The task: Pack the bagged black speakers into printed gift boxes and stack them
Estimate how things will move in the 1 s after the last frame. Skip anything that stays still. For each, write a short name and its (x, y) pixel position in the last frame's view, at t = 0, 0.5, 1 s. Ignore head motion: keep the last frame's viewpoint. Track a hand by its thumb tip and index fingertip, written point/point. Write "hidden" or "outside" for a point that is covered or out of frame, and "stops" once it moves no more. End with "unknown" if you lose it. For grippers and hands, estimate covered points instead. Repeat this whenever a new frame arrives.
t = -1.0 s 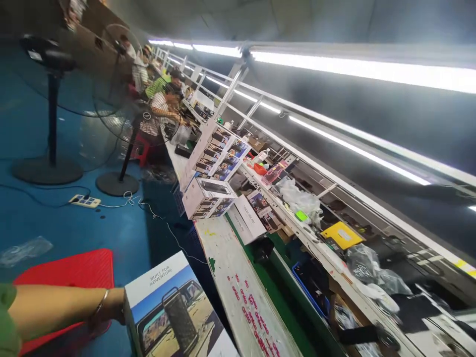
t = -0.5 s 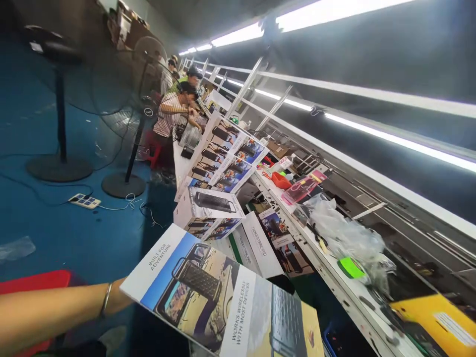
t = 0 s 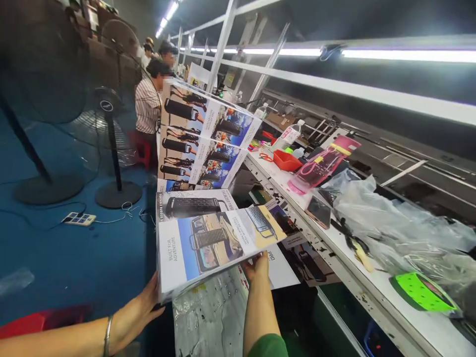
printed speaker gift box: (217, 243) (182, 230) (182, 230)
left hand: (158, 278)/(173, 270) (155, 283)/(154, 277) outside
right hand: (264, 243)/(255, 241) outside unknown

